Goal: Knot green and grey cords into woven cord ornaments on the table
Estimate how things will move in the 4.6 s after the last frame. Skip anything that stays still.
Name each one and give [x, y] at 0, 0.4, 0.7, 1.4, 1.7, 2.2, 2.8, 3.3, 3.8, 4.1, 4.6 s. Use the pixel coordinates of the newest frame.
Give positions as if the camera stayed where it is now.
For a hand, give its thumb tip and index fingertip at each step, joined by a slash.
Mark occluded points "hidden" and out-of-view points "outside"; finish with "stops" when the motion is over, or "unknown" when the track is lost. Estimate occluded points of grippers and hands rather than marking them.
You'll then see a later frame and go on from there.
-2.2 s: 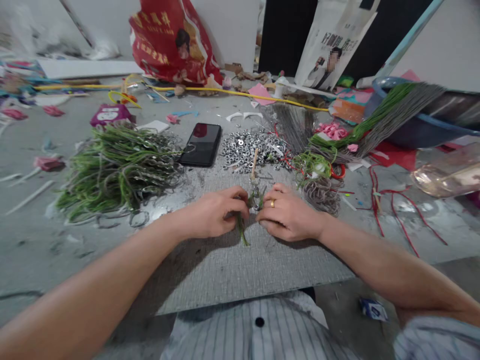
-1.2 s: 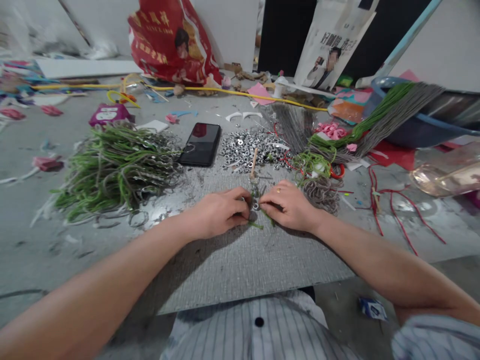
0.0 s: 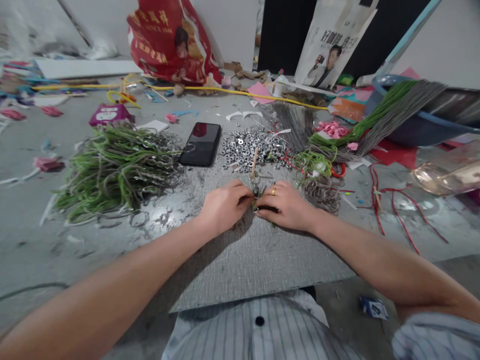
left hand: [248, 197]/[250, 202] [247, 201]/[250, 203] [248, 206]/[255, 204] [248, 201]/[248, 206] [248, 201]/[249, 206] [246, 200]/[248, 206] [250, 209]/[252, 198] [252, 212]/[252, 191] [252, 214]/[251, 190] [256, 217]/[242, 186] [246, 217]/[221, 184]
right hand: [255, 213]/[254, 209] [256, 213]/[256, 209] [256, 212]/[256, 209] [258, 206]/[254, 204] [256, 213]/[253, 209] [255, 214]/[254, 209] [262, 206]/[256, 194] [258, 215]/[255, 184] [259, 213]/[255, 186] [258, 212]/[264, 181] [269, 208]/[283, 177]

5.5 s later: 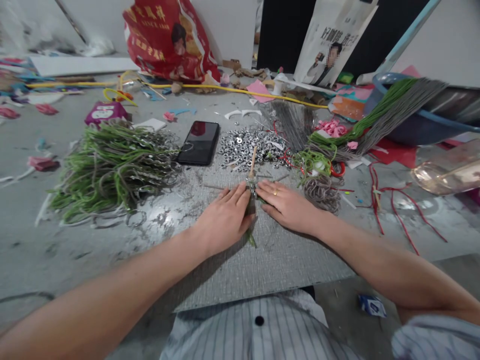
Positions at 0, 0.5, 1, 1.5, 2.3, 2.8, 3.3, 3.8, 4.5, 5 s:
left hand: [249, 216]/[250, 193] [254, 219]/[250, 191] [250, 216]/[253, 205] [249, 219]/[253, 206] [245, 230]/[247, 215] [245, 228]/[245, 217] [248, 215]/[253, 199] [249, 220]/[253, 206] [248, 222]/[253, 210] [249, 221]/[255, 203]
right hand: [261, 206]/[253, 193] [261, 208]/[254, 192] [266, 210]/[257, 204] [263, 213]/[257, 204] [263, 225]/[260, 210] [267, 227]/[263, 216] [265, 210]/[258, 199] [264, 216]/[257, 205] [268, 223]/[273, 230] [268, 208]/[256, 198]

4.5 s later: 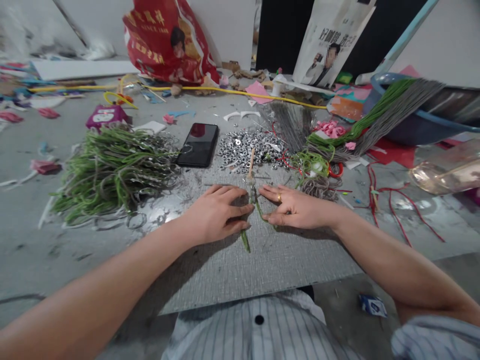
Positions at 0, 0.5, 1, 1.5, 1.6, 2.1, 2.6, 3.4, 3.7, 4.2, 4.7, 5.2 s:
right hand: [265, 224]/[271, 230] [266, 209]/[254, 199] [262, 216]/[253, 201] [260, 221]/[252, 203] [260, 221]/[251, 203] [260, 223]/[253, 212] [261, 233]/[254, 212] [261, 209]/[259, 203] [275, 178]/[267, 173] [280, 178]/[273, 177] [288, 177]/[278, 180] [275, 185]/[258, 182]

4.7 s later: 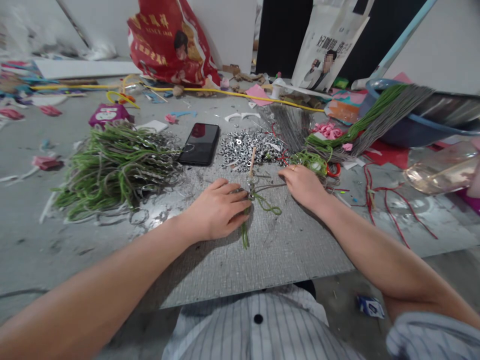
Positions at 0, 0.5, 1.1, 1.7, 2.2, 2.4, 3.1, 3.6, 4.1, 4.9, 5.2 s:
right hand: [288, 176]/[277, 178] [275, 182]/[259, 180] [264, 199]/[256, 198] [267, 197]/[255, 198] [270, 197]/[260, 192] [271, 198]/[262, 199] [252, 208]/[249, 204] [254, 205]/[256, 201] [255, 203]/[260, 203] [251, 207]/[255, 206] [251, 207]/[256, 205]

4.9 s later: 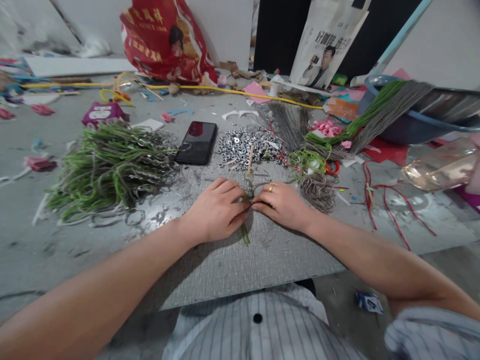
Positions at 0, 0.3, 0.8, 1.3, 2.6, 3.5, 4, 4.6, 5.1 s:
left hand: [247, 212]/[247, 207] [247, 212]/[247, 206] [241, 199]/[239, 204] [242, 199]/[241, 202] [247, 201]/[242, 206] [251, 205]/[246, 206] [246, 202]/[244, 205] stops
right hand: [249, 206]/[253, 205] [249, 206]/[254, 204] [277, 175]/[273, 176] [290, 182]/[291, 187] [288, 164]/[285, 162] [256, 204]/[254, 206] [262, 198]/[260, 202] [256, 201]/[255, 203] [254, 201]/[252, 201]

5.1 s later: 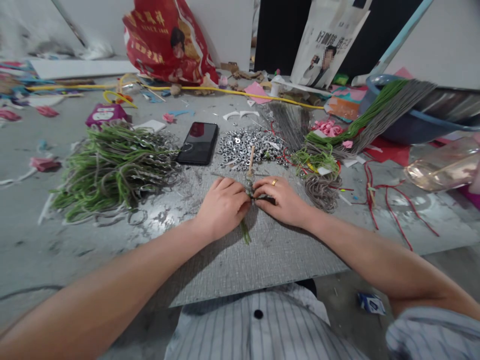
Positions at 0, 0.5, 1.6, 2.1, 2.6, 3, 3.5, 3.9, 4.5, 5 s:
left hand: [247, 202]/[247, 205] [236, 199]/[235, 203] [232, 185]/[245, 173] [229, 183]/[230, 185] [223, 179]/[226, 182] [243, 190]/[238, 187] [244, 189]/[243, 182] [250, 192]/[248, 185] [247, 195]/[245, 188] [239, 194]/[244, 189]
right hand: [255, 201]/[254, 200] [253, 204]/[251, 203] [245, 235]/[236, 210] [247, 235]/[237, 210] [247, 234]/[238, 210] [248, 230]/[239, 211] [248, 208]/[245, 199] [245, 213]/[246, 204] [261, 196]/[261, 201] [260, 187]/[259, 188]

